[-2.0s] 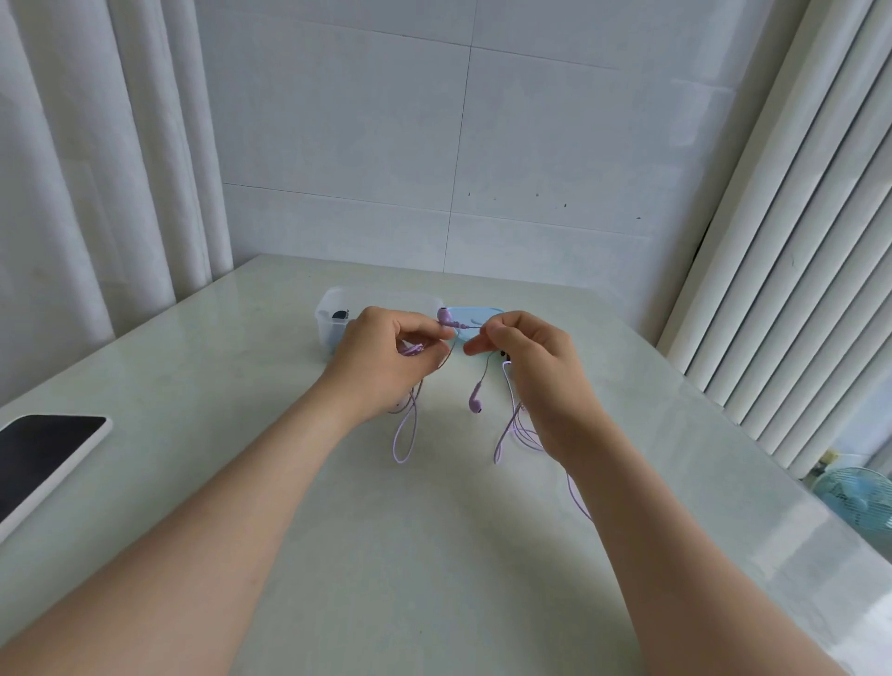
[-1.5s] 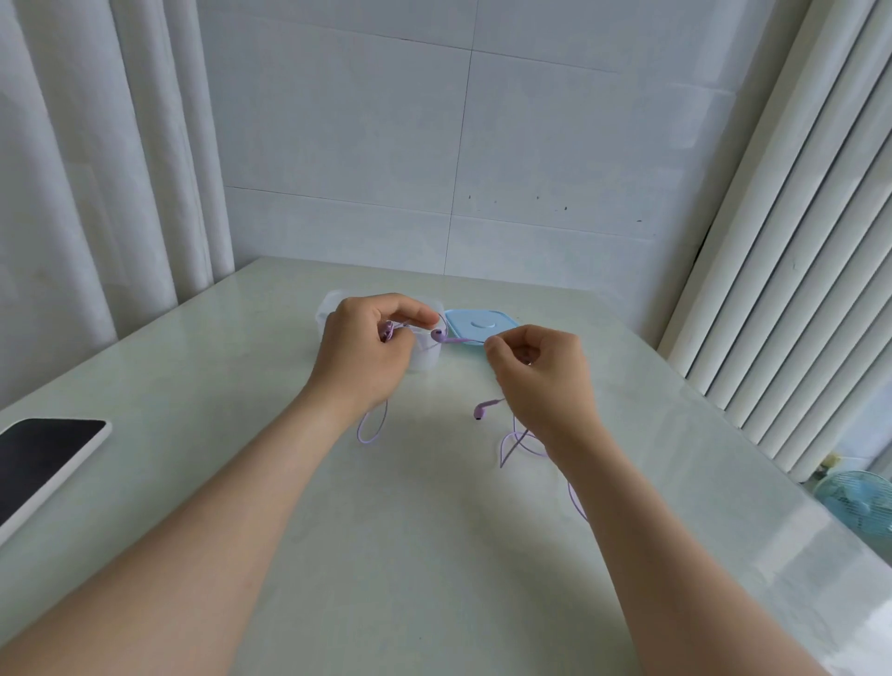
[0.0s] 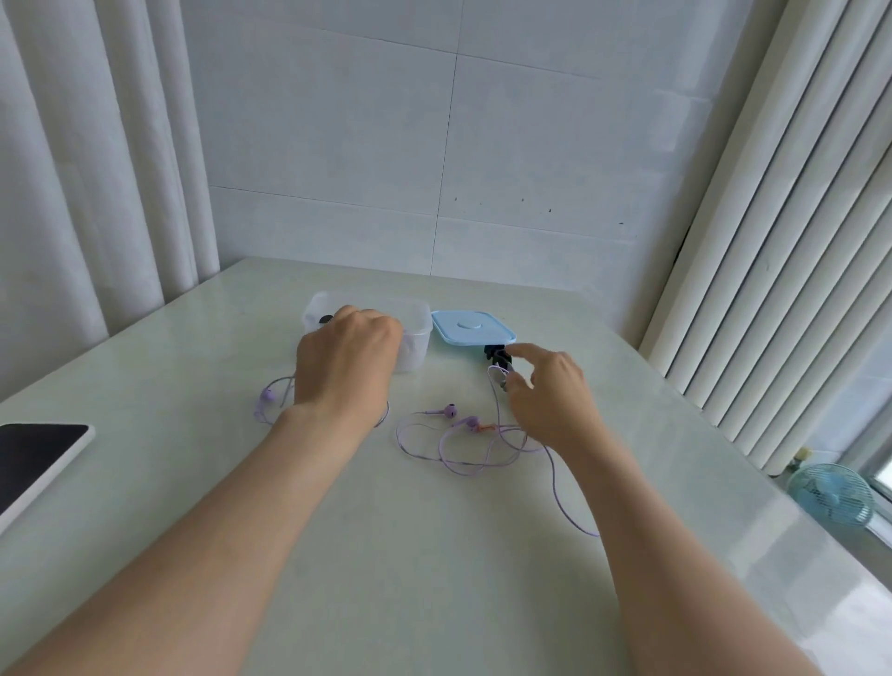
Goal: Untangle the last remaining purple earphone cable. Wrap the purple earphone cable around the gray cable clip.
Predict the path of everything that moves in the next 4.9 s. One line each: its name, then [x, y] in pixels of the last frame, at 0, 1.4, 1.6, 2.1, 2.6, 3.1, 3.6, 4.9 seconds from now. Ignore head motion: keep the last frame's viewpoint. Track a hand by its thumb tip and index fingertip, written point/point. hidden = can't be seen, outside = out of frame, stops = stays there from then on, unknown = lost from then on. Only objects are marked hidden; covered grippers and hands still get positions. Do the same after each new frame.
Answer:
purple wired earphones: [474, 442] [495, 445] [482, 442] [465, 450] [464, 447] [464, 443] [459, 444] [468, 443]
gray cable clip: [500, 376] [527, 355] [482, 340] [452, 363] [458, 348] [456, 347] [440, 328] [476, 366]
left hand: [352, 376]/[384, 348] [530, 370]/[507, 371] [503, 334]/[479, 360] [479, 369]/[465, 367] [461, 335]/[495, 342] [454, 333]/[473, 341] [437, 316]/[447, 322] [470, 368]/[486, 368]
right hand: [518, 374]/[505, 354] [563, 318]/[562, 311] [535, 331]/[528, 292] [477, 343]/[465, 339] [481, 344]/[460, 337] [490, 346]/[481, 342] [461, 368]/[457, 377] [517, 336]/[499, 325]

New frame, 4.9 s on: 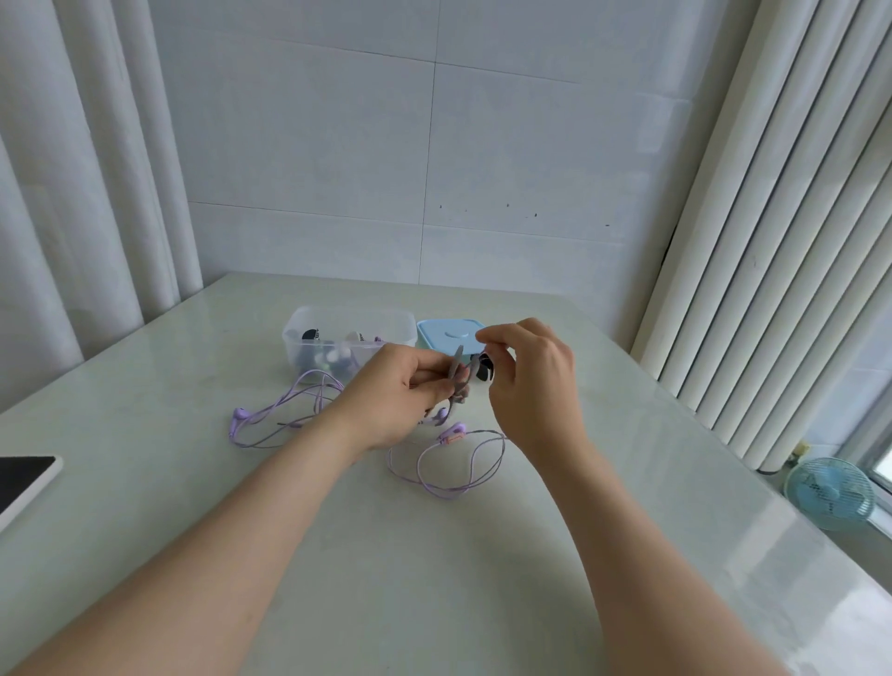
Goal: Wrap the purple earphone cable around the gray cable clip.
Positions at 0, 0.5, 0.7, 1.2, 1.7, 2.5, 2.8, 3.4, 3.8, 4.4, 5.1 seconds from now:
purple wired earphones: [454, 457] [447, 455] [445, 460] [456, 462] [451, 462] [450, 447] [449, 442] [441, 449] [446, 445] [448, 432] [450, 458]
gray cable clip: [460, 378] [427, 339] [417, 350] [467, 381] [451, 348] [467, 378] [464, 369] [415, 340] [453, 365] [432, 363] [432, 346]
left hand: [454, 380]/[471, 379] [418, 334]/[431, 336] [414, 339]/[422, 336] [464, 385]/[478, 383] [440, 347]/[452, 338] [464, 383]/[476, 373] [451, 373]/[469, 358] [416, 335]/[416, 328] [449, 375]/[456, 365] [408, 366]/[430, 363] [410, 349]/[431, 337]
right hand: [502, 345]/[483, 334] [463, 390]/[455, 406] [451, 381]/[449, 397] [494, 345]/[488, 348] [485, 367]/[474, 382] [505, 334]/[501, 353] [502, 344]/[490, 351] [452, 383]/[438, 397] [484, 349]/[474, 367] [577, 388]/[560, 358] [469, 362]/[460, 361]

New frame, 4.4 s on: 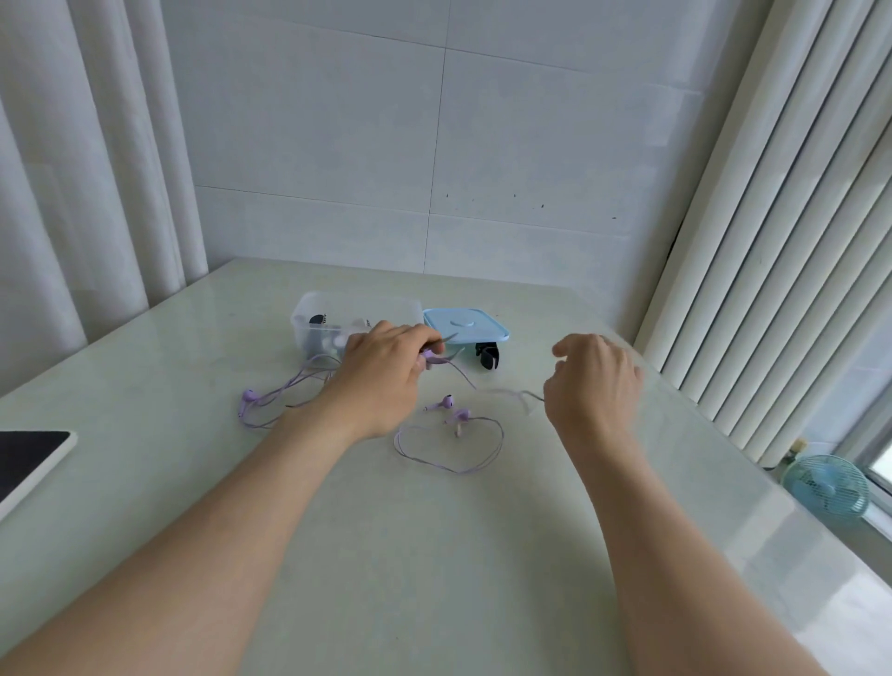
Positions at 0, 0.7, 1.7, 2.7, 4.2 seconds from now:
purple wired earphones: [454, 418] [456, 443] [470, 427] [455, 431] [477, 414]
gray cable clip: [439, 350] [440, 333] [448, 315] [432, 313] [474, 362]
left hand: [415, 352]/[437, 349] [418, 335]/[439, 324] [444, 314]/[462, 312] [439, 306]/[434, 308] [456, 378]/[483, 365]
right hand: [582, 377]/[565, 348] [477, 348]/[468, 348] [538, 396]/[524, 357] [493, 341]/[490, 295] [517, 327]/[509, 321]

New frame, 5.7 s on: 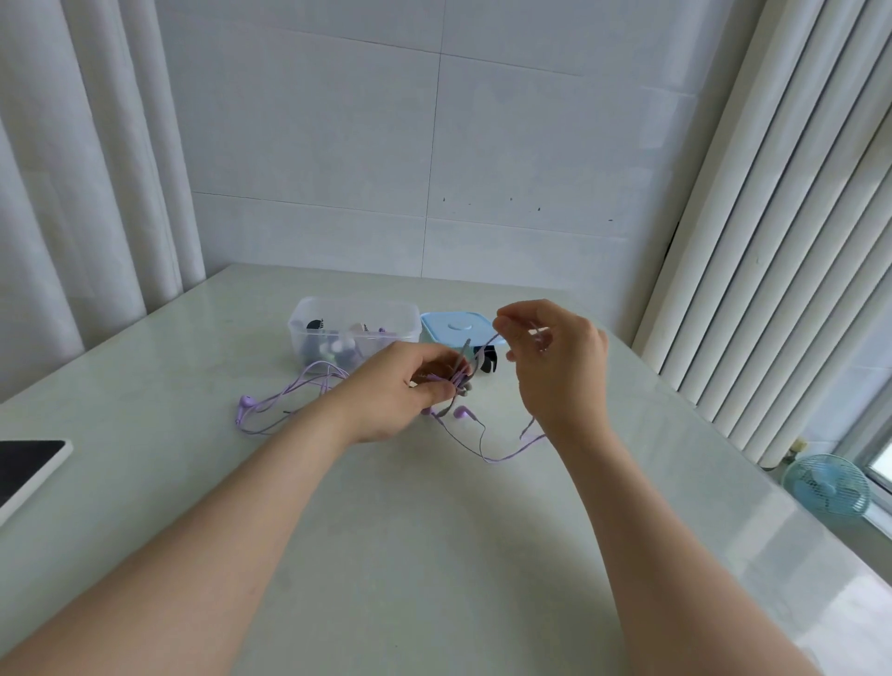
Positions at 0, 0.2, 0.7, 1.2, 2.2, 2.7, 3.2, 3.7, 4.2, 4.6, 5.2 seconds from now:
purple wired earphones: [474, 415] [472, 413] [472, 414] [455, 401] [487, 326] [461, 317] [471, 353] [465, 336] [428, 328] [459, 339] [471, 365]
gray cable clip: [463, 374] [465, 364] [433, 306] [442, 313] [330, 304] [445, 312] [467, 354] [462, 336] [424, 328] [460, 339] [468, 367]
left hand: [446, 387]/[467, 377] [455, 372]/[478, 361] [426, 307]/[446, 300] [444, 321]/[451, 306] [340, 310]/[350, 304] [436, 319]/[446, 307] [459, 361]/[475, 342] [459, 343]/[465, 331] [431, 325]/[424, 322] [464, 344]/[460, 336] [457, 375]/[474, 359]
right hand: [505, 321]/[502, 322] [528, 317]/[517, 319] [528, 381]/[501, 363] [463, 315]/[480, 295] [576, 336]/[558, 334] [463, 327]/[455, 322] [518, 317]/[498, 310] [488, 353]/[479, 358] [446, 355]/[442, 377] [480, 322]/[467, 340] [520, 320]/[500, 299]

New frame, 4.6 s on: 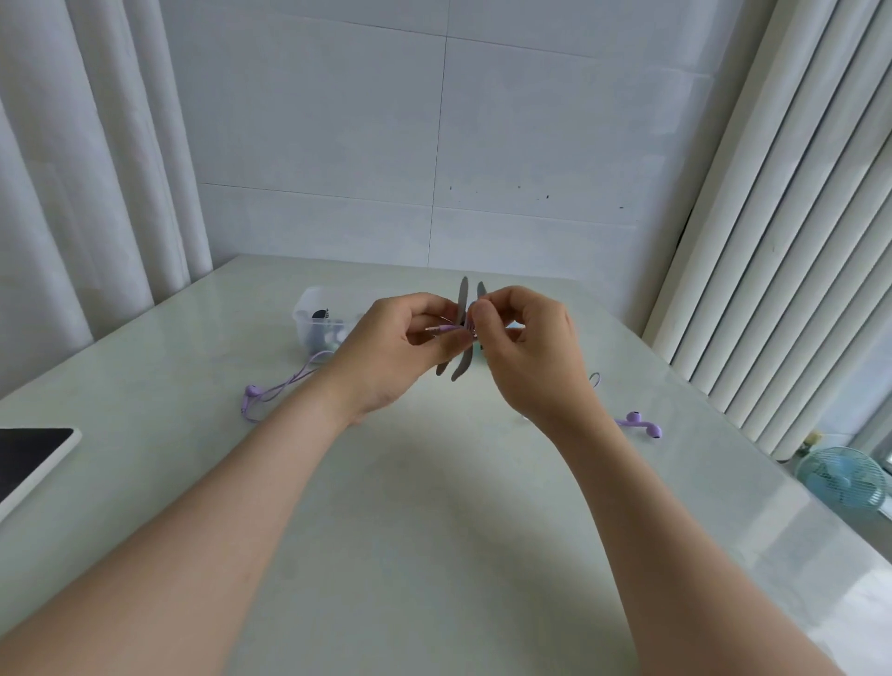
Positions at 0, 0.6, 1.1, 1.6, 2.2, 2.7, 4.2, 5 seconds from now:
purple wired earphones: [464, 328] [477, 354] [447, 319] [474, 356] [475, 348] [430, 312] [410, 304] [489, 388]
gray cable clip: [466, 328] [474, 355] [443, 321] [473, 356] [475, 350] [427, 313] [407, 304] [489, 387]
left hand: [469, 332]/[465, 324] [463, 363]/[479, 347] [446, 321]/[444, 318] [462, 362]/[471, 351] [462, 356]/[477, 344] [427, 313]/[428, 312] [406, 301]/[405, 299] [479, 391]/[490, 371]
right hand: [485, 310]/[472, 328] [527, 307]/[507, 286] [456, 380]/[448, 387] [493, 309]/[495, 328] [492, 324]/[504, 365] [454, 366]/[439, 384] [446, 369]/[444, 402] [552, 294]/[525, 295]

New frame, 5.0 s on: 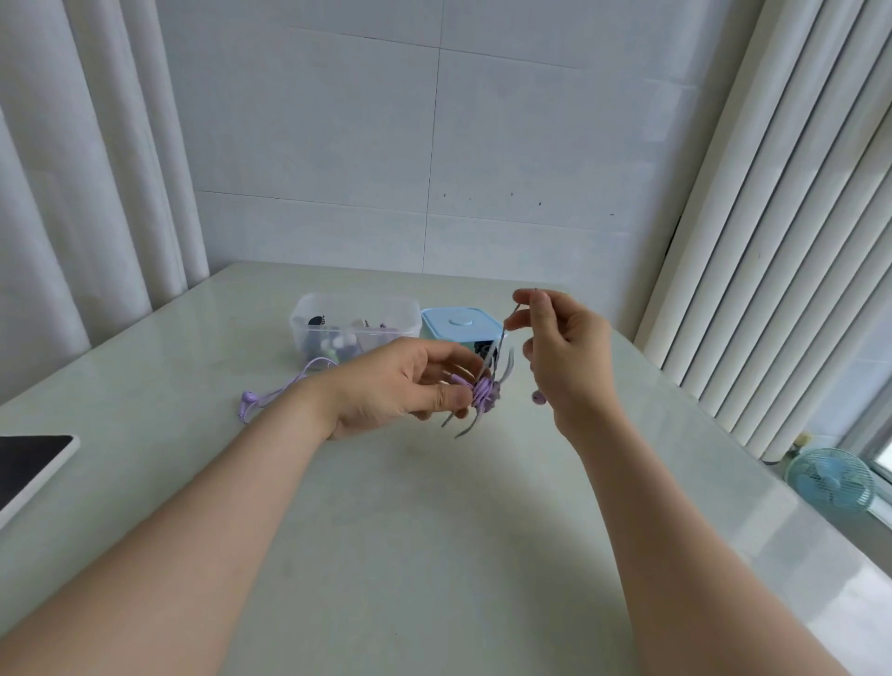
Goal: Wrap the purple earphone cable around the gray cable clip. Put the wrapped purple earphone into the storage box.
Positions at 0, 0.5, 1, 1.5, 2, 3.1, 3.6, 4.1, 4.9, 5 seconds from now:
purple wired earphones: [482, 393] [433, 313] [452, 364] [457, 324] [420, 337] [441, 326] [443, 313] [381, 311] [372, 325] [373, 326]
gray cable clip: [482, 392] [431, 316] [451, 363] [454, 324] [418, 337] [440, 328] [442, 311] [379, 306] [369, 322] [370, 324]
left hand: [473, 395]/[483, 376] [428, 319]/[433, 314] [438, 369]/[450, 360] [445, 331]/[453, 322] [416, 336]/[411, 331] [431, 339]/[435, 329] [308, 325]/[322, 320] [314, 323]/[326, 328] [325, 319]/[327, 321] [325, 319]/[328, 320]
right hand: [543, 301]/[517, 302] [441, 372]/[442, 405] [487, 321]/[484, 343] [471, 366]/[468, 400] [449, 364]/[432, 386] [442, 338]/[421, 325] [442, 327]/[453, 310] [390, 315]/[399, 301] [397, 302]/[388, 300] [399, 307]/[395, 304]

